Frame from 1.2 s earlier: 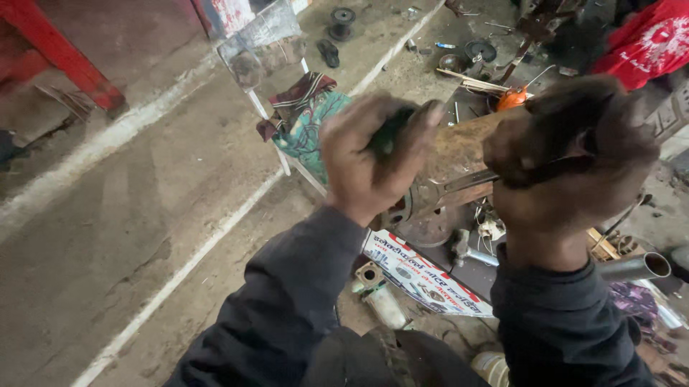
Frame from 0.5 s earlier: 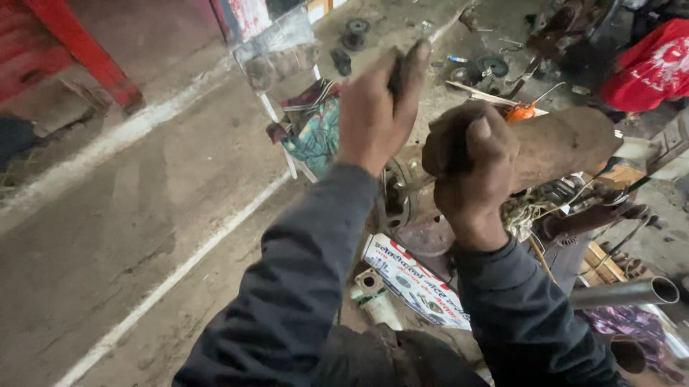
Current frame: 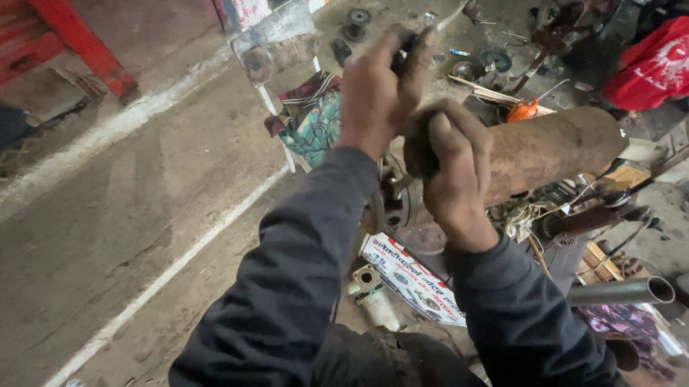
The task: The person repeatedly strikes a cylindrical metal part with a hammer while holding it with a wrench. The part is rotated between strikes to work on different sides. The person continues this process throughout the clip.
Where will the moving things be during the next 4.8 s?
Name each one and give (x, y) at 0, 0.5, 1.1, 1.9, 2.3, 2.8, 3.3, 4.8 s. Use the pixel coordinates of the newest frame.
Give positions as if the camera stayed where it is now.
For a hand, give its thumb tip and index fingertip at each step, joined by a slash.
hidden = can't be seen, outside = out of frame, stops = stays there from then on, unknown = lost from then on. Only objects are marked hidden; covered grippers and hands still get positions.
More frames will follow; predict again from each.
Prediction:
metal wrench with dark rag-wrapped grip: (409, 177) (404, 159) (415, 212) (382, 210) (422, 162) (386, 161) (403, 201) hidden
dark green-handled tool: (404, 54) (376, 61) (369, 62) (381, 59) (382, 61) (375, 66) (376, 60) hidden
left hand: (426, 39)/(409, 46) (399, 54)/(384, 56) (385, 66)/(377, 62) (398, 68)/(385, 59) (396, 72)/(385, 61) (389, 71)/(376, 69) (391, 66)/(379, 62) (391, 57)/(385, 63)
right hand: (452, 117)/(418, 128) (424, 74)/(401, 101) (420, 290)/(443, 292) (369, 306)/(377, 287) (516, 85)/(494, 132) (391, 93)/(404, 112) (407, 283)/(434, 277) (392, 115)/(432, 135)

